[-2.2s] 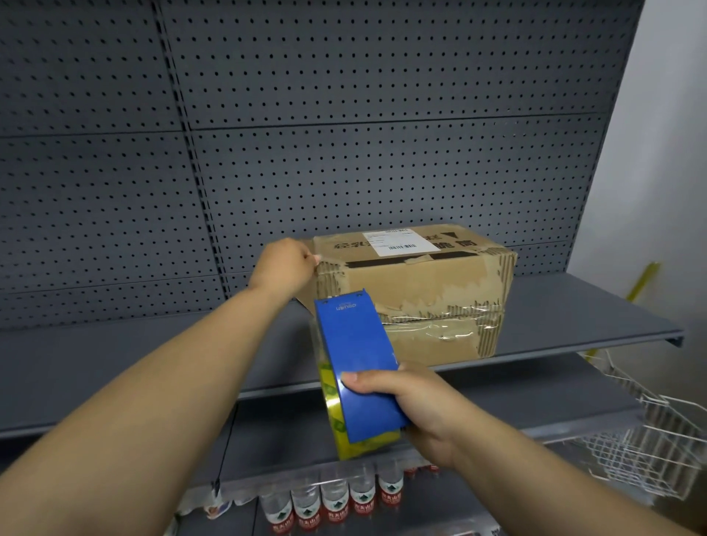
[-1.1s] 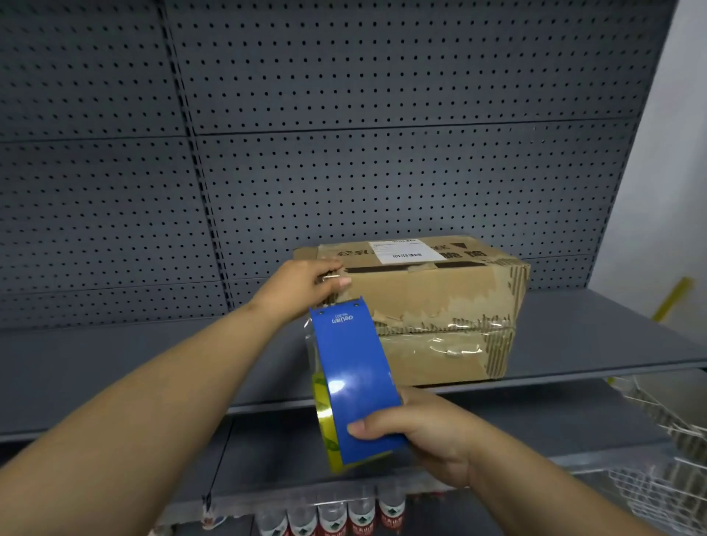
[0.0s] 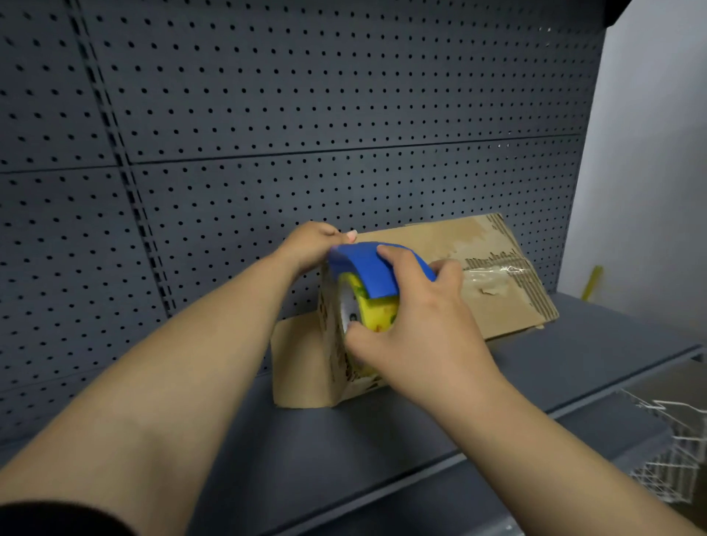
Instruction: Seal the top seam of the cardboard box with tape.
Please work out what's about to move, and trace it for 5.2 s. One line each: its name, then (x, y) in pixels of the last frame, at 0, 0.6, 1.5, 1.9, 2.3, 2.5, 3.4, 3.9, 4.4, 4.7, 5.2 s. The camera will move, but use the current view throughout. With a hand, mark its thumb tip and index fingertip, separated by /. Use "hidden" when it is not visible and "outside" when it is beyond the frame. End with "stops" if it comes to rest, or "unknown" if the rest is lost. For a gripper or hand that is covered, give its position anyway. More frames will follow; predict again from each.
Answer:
brown cardboard box: (442, 287) (435, 294) (434, 296) (432, 298) (434, 297) (434, 298) (438, 302) stops
blue tape dispenser with yellow tape roll: (373, 287) (363, 324) (378, 344) (379, 369) (367, 364) (370, 360) (413, 443) (429, 508) (421, 459) (420, 438) (427, 449)
left hand: (358, 233)/(340, 254) (357, 233)/(341, 255) (358, 233)/(346, 251) (357, 229)/(343, 237) (337, 225)/(330, 253) (339, 246)/(337, 229) (346, 259)/(335, 234) (341, 255)/(332, 238) (388, 324)/(346, 263) (377, 300)/(349, 261) (373, 303)/(349, 263)
right hand: (351, 320)/(371, 235) (317, 405)/(356, 283) (321, 402)/(360, 322) (316, 444)/(352, 365) (310, 429)/(345, 361) (311, 426)/(350, 354) outside/(396, 390) outside/(403, 462) (385, 509)/(402, 405) (374, 513)/(410, 379) (392, 450)/(403, 362)

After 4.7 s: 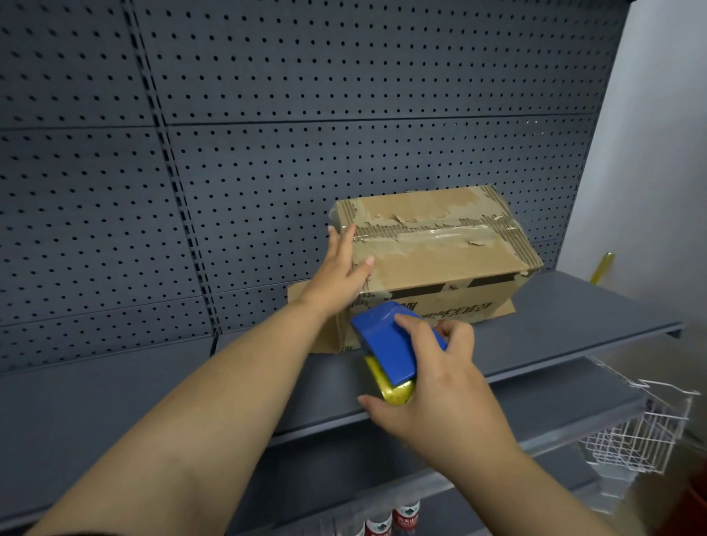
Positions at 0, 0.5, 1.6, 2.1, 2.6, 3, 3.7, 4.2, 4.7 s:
brown cardboard box: (428, 261) (428, 263) (429, 263) (428, 263) (429, 262) (416, 265) (423, 260) (415, 272) (434, 268)
blue tape dispenser with yellow tape roll: (394, 350) (399, 358) (411, 347) (401, 349) (414, 364) (475, 280) (432, 253) (469, 208) (561, 183)
left hand: (374, 255)/(353, 221) (371, 258)/(353, 223) (371, 261)/(356, 225) (372, 263)/(355, 226) (372, 260)/(355, 224) (389, 310)/(379, 256) (363, 239)/(347, 204) (355, 205)/(335, 195) (428, 200)/(393, 189)
right hand: (355, 398)/(391, 308) (372, 355)/(387, 296) (377, 350)/(388, 293) (371, 364)/(372, 310) (387, 366)/(387, 307) (464, 262)/(468, 208) (417, 256)/(432, 211) (470, 225)/(492, 176) (559, 186)/(592, 148)

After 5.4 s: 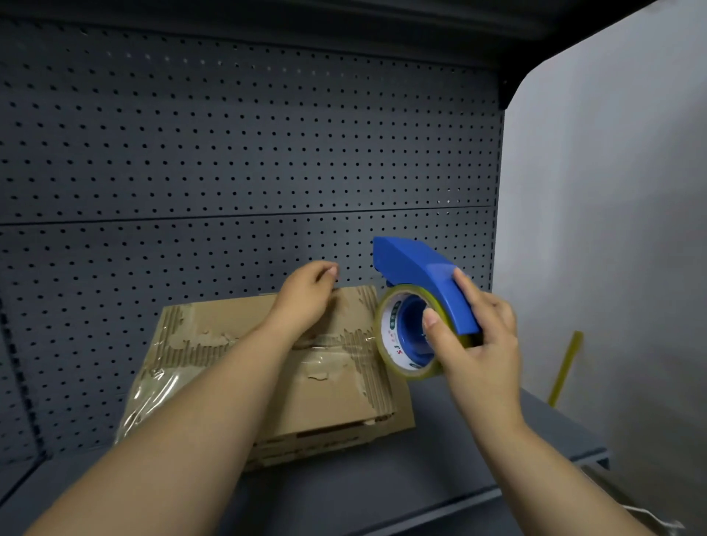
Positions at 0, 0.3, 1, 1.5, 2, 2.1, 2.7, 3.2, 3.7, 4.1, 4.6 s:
blue tape dispenser with yellow tape roll: (423, 302) (402, 289) (389, 287) (390, 279) (382, 284) (381, 287) (367, 290) (375, 294) (375, 293) (379, 295) (380, 308)
left hand: (333, 267)/(338, 265) (365, 247)/(386, 273) (379, 253)/(391, 267) (375, 267)/(384, 258) (373, 267)/(383, 252) (367, 259)/(372, 254) (362, 260)/(366, 260) (358, 266)/(365, 262) (359, 270)/(363, 264) (362, 272)/(366, 268) (370, 263)/(367, 261)
right hand: (419, 313)/(454, 272) (398, 320)/(423, 262) (378, 328)/(407, 279) (378, 316)/(410, 271) (372, 320)/(400, 272) (369, 321)/(396, 275) (331, 319)/(403, 245) (360, 305)/(387, 257) (352, 324)/(379, 263) (367, 310)/(387, 255) (355, 340)/(385, 276)

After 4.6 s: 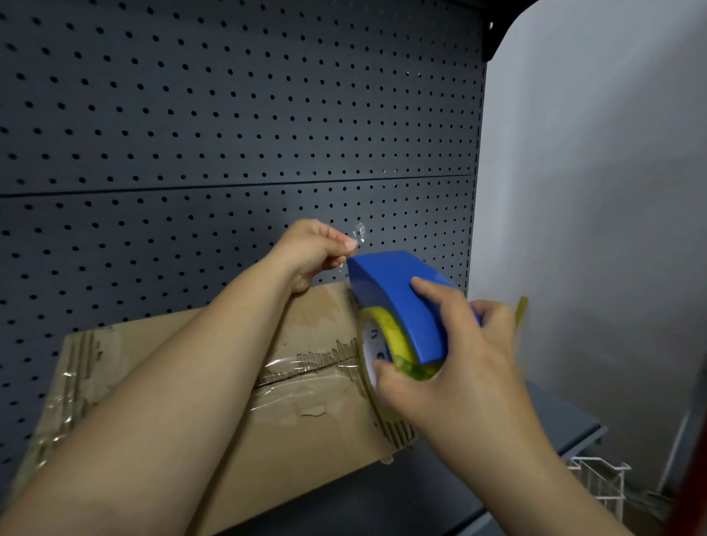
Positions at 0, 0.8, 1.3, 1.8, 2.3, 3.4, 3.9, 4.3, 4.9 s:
brown cardboard box: (243, 400) (246, 394) (246, 390) (243, 403) (227, 407) (228, 416) (224, 412) (221, 408) (227, 397)
blue tape dispenser with yellow tape roll: (402, 318) (424, 374) (419, 378) (407, 357) (418, 361) (514, 518) (502, 493) (516, 507) outside
left hand: (353, 247)/(351, 245) (354, 271)/(351, 270) (362, 266)/(375, 287) (365, 274)/(343, 290) (353, 285)/(360, 270) (370, 301)/(370, 302) (400, 351)/(376, 335) (392, 352)/(375, 346) (379, 317)/(366, 309)
right hand: (368, 365)/(406, 272) (379, 449)/(420, 336) (388, 429)/(418, 326) (388, 370)/(412, 299) (401, 369)/(417, 295) outside/(485, 414) (488, 522)/(486, 407) outside/(498, 407) outside/(488, 432)

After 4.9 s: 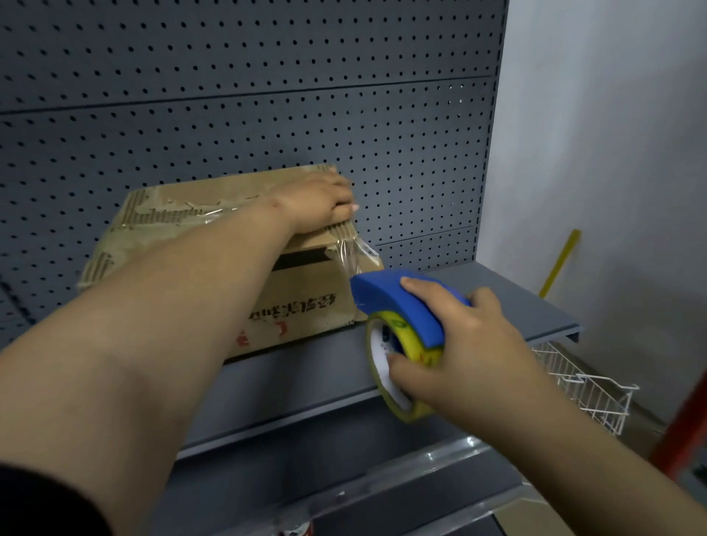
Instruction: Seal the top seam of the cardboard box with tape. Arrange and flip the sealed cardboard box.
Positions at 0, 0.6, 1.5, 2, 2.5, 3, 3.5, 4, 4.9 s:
blue tape dispenser with yellow tape roll: (407, 332) (379, 325) (387, 339) (383, 324) (378, 335) (364, 331) (433, 274) (417, 275) (423, 289)
left hand: (357, 207)/(353, 204) (365, 239)/(362, 231) (365, 243)/(356, 237) (363, 244)/(354, 237) (361, 238)/(352, 234) (362, 239)/(353, 236) (358, 230)/(358, 219) (362, 234)/(363, 204) (251, 187)/(250, 204)
right hand: (385, 356)/(390, 264) (359, 323)/(358, 266) (364, 350)/(358, 289) (368, 330)/(352, 283) (364, 392)/(354, 332) (357, 330)/(342, 282) (417, 277)/(428, 228) (414, 305)/(402, 268) (341, 238)/(342, 222)

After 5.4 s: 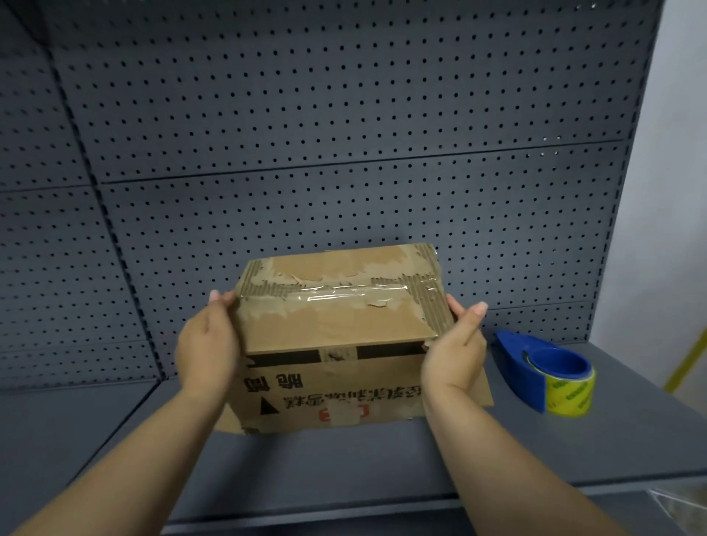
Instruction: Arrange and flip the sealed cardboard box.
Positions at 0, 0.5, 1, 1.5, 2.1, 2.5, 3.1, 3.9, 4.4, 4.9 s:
brown cardboard box: (340, 334) (334, 337) (337, 350) (342, 400) (346, 360) (343, 335) (341, 335) (347, 338) (337, 415) (350, 414)
left hand: (207, 290)/(234, 287) (190, 290)/(228, 281) (174, 316)/(207, 315) (210, 280)/(237, 294) (231, 256)/(246, 295) (251, 237)/(253, 281) (285, 288)/(274, 252) (274, 269)/(259, 252) (219, 335)/(228, 351) (244, 314)/(254, 346)
right hand: (487, 306)/(450, 291) (491, 306)/(454, 293) (482, 249)/(496, 249) (455, 257)/(450, 267) (452, 261)/(473, 245) (448, 419)/(438, 299) (454, 401)/(426, 319) (431, 278)/(459, 229) (481, 308)/(491, 337) (436, 308)/(439, 342)

